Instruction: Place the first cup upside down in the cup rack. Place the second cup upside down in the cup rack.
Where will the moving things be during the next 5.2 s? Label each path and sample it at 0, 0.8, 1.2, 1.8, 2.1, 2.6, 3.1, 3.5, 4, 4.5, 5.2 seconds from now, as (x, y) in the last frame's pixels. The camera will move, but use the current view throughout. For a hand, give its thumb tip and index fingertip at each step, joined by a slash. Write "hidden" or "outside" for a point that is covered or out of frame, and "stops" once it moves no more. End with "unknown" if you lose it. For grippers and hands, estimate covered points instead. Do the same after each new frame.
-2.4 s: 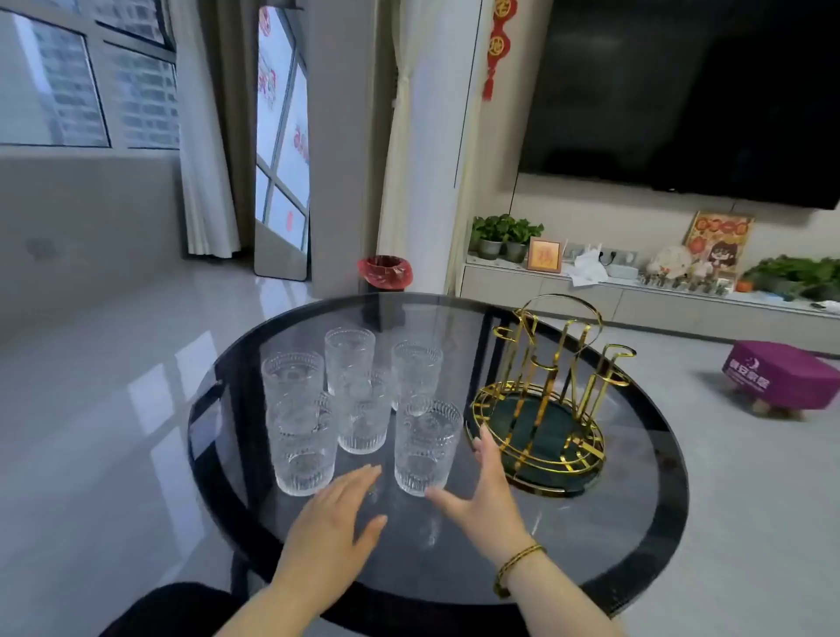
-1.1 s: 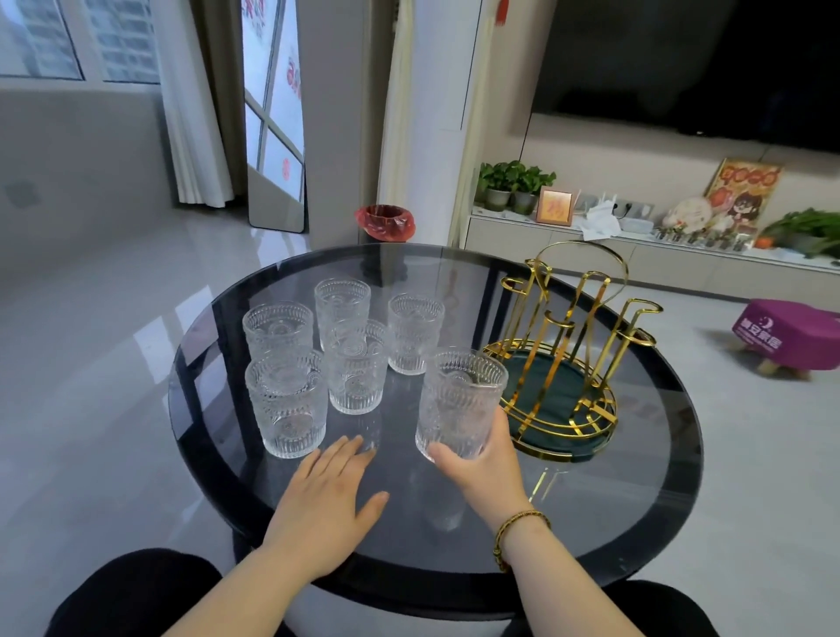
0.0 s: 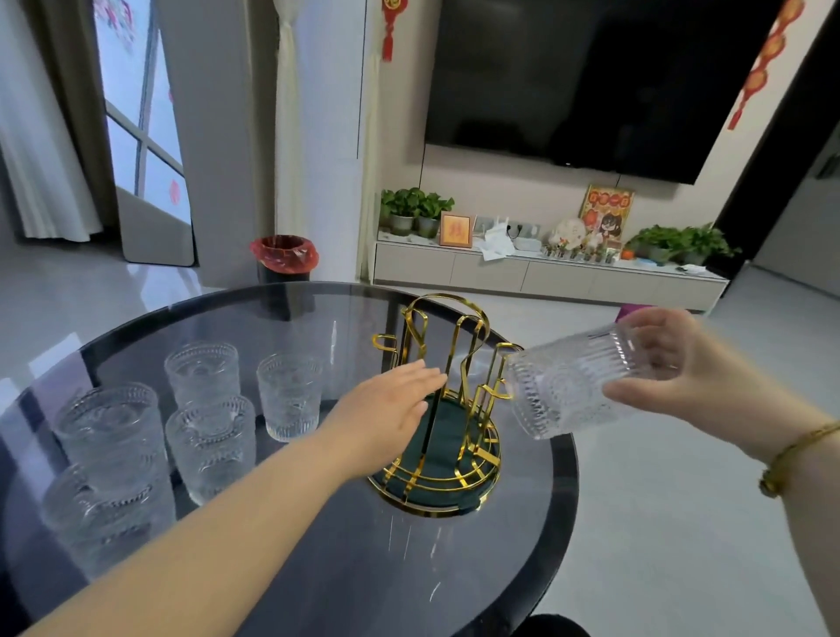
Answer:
clear ribbed glass cup: (577, 381) (490, 425) stops
clear ribbed glass cup: (213, 449) (213, 449) (213, 449) (213, 449) (213, 449) (220, 443) (283, 429) (438, 369) (587, 294) (527, 331) (496, 359)
left hand: (427, 390)/(448, 355) (428, 400)/(448, 357) (432, 401)/(444, 353) (236, 606)/(248, 541) outside/(234, 593) (231, 631)/(237, 583) (228, 576)/(246, 527) (337, 419)/(360, 366) (417, 400)/(440, 350) (412, 414)/(447, 353) (408, 415)/(445, 354)
right hand: (592, 391)/(611, 325) (475, 410)/(481, 355) (472, 405)/(481, 350) (267, 508)/(296, 436) (215, 504)/(272, 426) (192, 490)/(241, 432) (268, 482)/(313, 412) (433, 417)/(483, 330) (578, 291)/(624, 235) (515, 329)/(530, 271) (494, 364)/(482, 324)

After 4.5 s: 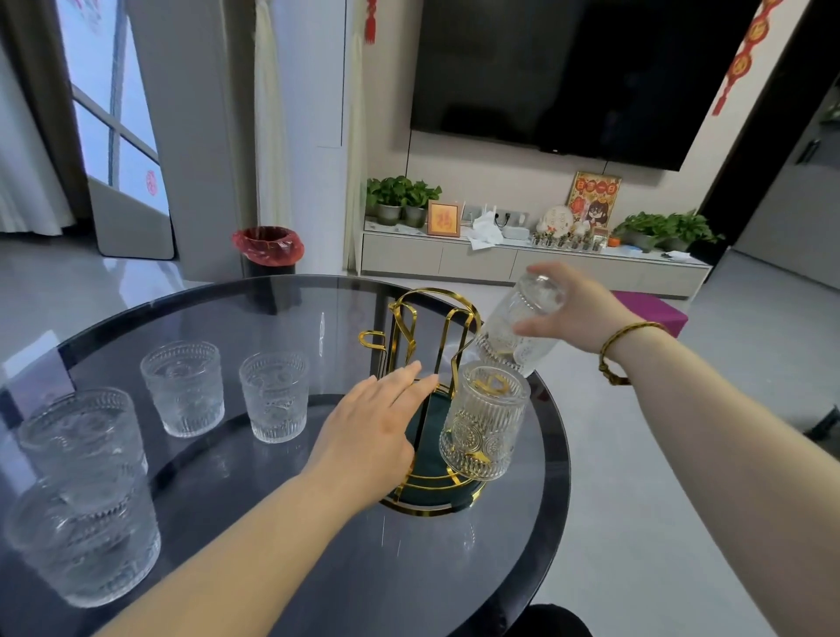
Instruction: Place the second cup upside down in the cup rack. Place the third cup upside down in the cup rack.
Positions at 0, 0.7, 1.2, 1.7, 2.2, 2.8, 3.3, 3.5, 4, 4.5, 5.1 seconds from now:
clear ribbed glass cup: (520, 326) (488, 353) (491, 354) (497, 352) stops
clear ribbed glass cup: (88, 536) (88, 536) (88, 536) (88, 536) (88, 536) (88, 536) (93, 519) (137, 507) (309, 437) (508, 298) (513, 271)
left hand: (403, 415)/(438, 351) (399, 415)/(436, 351) (398, 416)/(437, 352) (399, 415)/(434, 349) (216, 582)/(236, 560) (67, 609)/(54, 556) (61, 609)/(59, 551) (63, 607)/(61, 553) (236, 528)/(240, 475) (358, 490)/(361, 438) (377, 461)/(379, 426)
right hand: (508, 325)/(522, 264) (486, 359)/(473, 318) (493, 359)/(478, 321) (493, 356)/(497, 315) (375, 405)/(373, 356) (61, 625)/(160, 472) (61, 594)/(122, 502) (98, 583)/(155, 498) (306, 493)/(347, 423) (511, 313)/(558, 251) (503, 260)/(536, 217)

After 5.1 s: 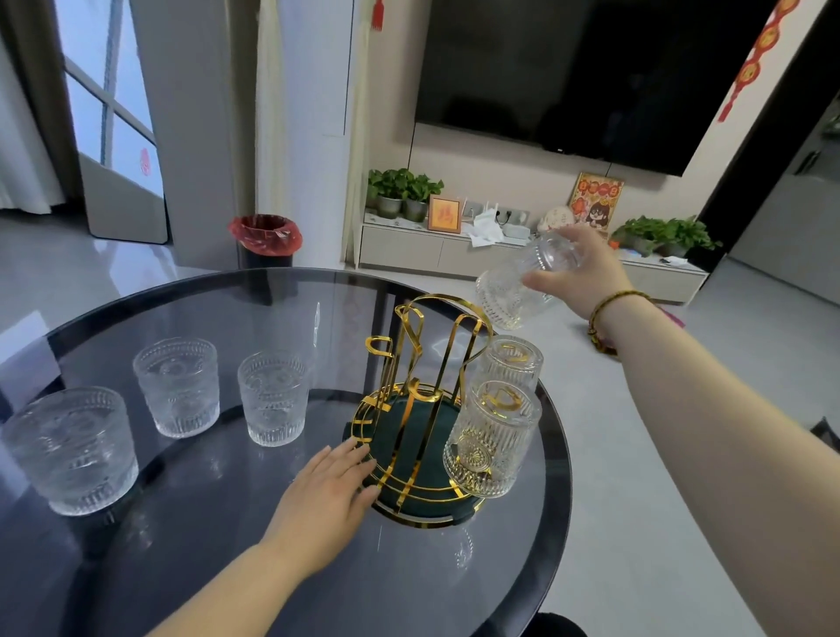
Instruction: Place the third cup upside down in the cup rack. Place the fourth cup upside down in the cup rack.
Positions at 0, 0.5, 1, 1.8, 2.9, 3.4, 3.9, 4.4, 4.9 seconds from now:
clear ribbed glass cup: (528, 281) (467, 313) (456, 342) stops
clear ribbed glass cup: (274, 398) (274, 398) (274, 398) (274, 398) (274, 398) (278, 386) (272, 386) (332, 321) (430, 245)
left hand: (380, 471)/(382, 433) (386, 478)/(387, 429) (381, 474)/(385, 425) (384, 482)/(386, 429) (173, 566)/(164, 505) (157, 550)/(169, 570) (172, 567)/(174, 509) (314, 504)/(324, 447) (375, 486)/(387, 434)
right hand: (518, 269)/(553, 225) (462, 313)/(477, 266) (445, 341)/(455, 299) (462, 323)/(477, 294) (227, 454)/(301, 395) (239, 419)/(304, 382) (243, 432)/(293, 369) (327, 343)/(366, 265) (419, 243)/(458, 194)

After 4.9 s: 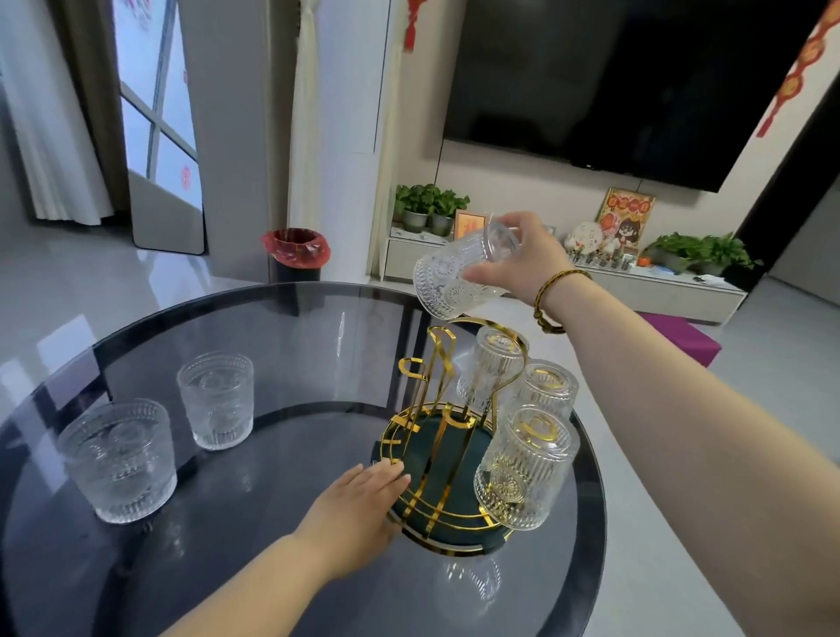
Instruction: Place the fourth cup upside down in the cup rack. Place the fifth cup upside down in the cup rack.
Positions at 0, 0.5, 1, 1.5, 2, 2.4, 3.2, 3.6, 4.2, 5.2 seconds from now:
clear ribbed glass cup: (465, 269) (451, 301) (429, 339) (424, 355) (421, 357) (422, 357) (416, 373) stops
clear ribbed glass cup: (218, 401) (218, 401) (218, 401) (218, 401) (218, 401) (218, 401) (218, 401) (218, 401) (222, 389) (417, 322)
left hand: (404, 509)/(416, 457) (393, 513)/(414, 461) (391, 513)/(412, 459) (386, 513)/(412, 459) (382, 514)/(412, 460) (383, 513)/(412, 458) (224, 635)/(229, 553) (200, 583)/(196, 517) (179, 613)/(181, 591) (328, 568)/(336, 505)
right hand: (455, 268)/(494, 219) (442, 294)/(459, 250) (429, 341)/(416, 298) (434, 357)/(414, 315) (436, 350)/(418, 315) (439, 349)/(424, 312) (290, 341)/(292, 311) (195, 462)/(261, 398) (189, 429)/(245, 386) (406, 312)/(446, 245)

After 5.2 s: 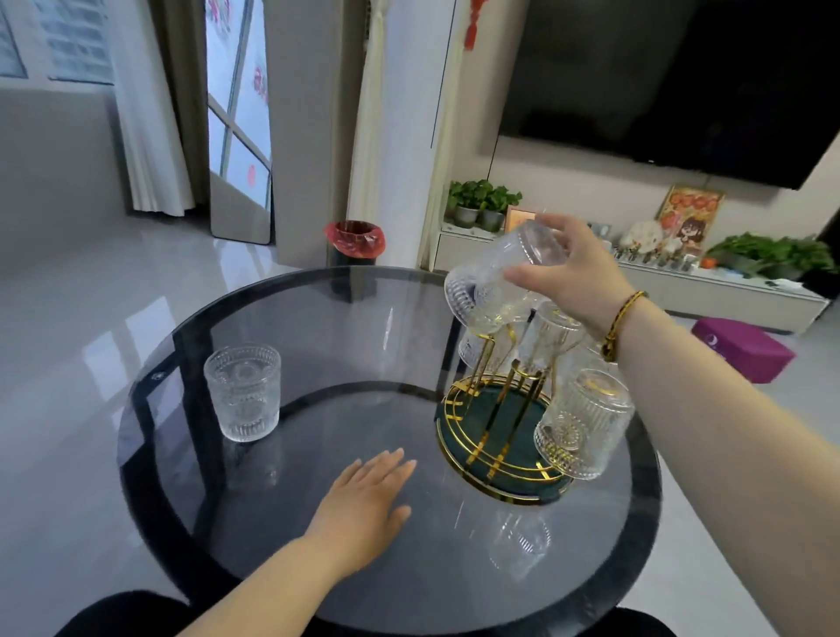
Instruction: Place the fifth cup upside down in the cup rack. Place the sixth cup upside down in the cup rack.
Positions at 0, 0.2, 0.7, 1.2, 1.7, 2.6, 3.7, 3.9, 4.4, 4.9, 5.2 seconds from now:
clear ribbed glass cup: (503, 277) (505, 293) (485, 333) (473, 355) stops
clear ribbed glass cup: (244, 391) (244, 391) (244, 391) (244, 391) (244, 391) (244, 391) (251, 386) (253, 388) (304, 368) (495, 363) (580, 312)
left hand: (409, 492)/(414, 443) (438, 479)/(448, 428) (448, 485)/(465, 442) (449, 487)/(463, 447) (447, 486)/(463, 446) (447, 490)/(460, 451) (234, 528)/(234, 491) (233, 520)/(235, 488) (244, 483)/(247, 454) (376, 481)/(383, 443) (427, 464)/(442, 422)
right hand: (496, 267)/(529, 213) (497, 281)/(520, 227) (471, 322)/(487, 272) (460, 347)/(472, 299) (458, 350)/(473, 303) (454, 344)/(469, 296) (217, 425)/(277, 365) (222, 425)/(271, 380) (301, 408)/(325, 350) (503, 388)/(535, 307) (579, 323)/(609, 242)

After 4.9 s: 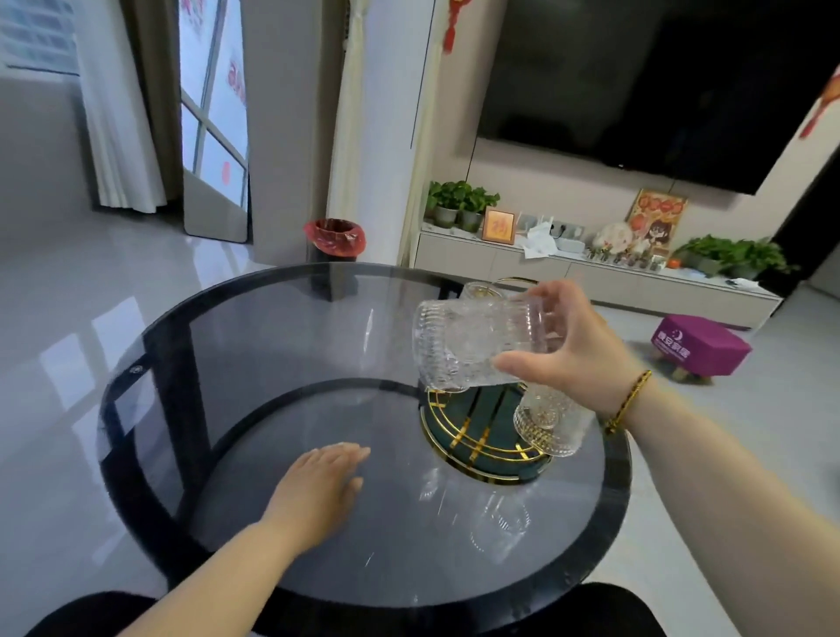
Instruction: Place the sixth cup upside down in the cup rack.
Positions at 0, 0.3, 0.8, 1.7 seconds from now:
clear ribbed glass cup: (478, 341) (558, 293) (520, 329) (494, 377)
left hand: (363, 465)/(369, 429) (412, 448)/(427, 408) (423, 451)/(438, 418) (423, 451)/(439, 417)
right hand: (486, 364)/(515, 290) (554, 304)/(581, 230) (507, 332)/(520, 270) (474, 378)/(486, 326)

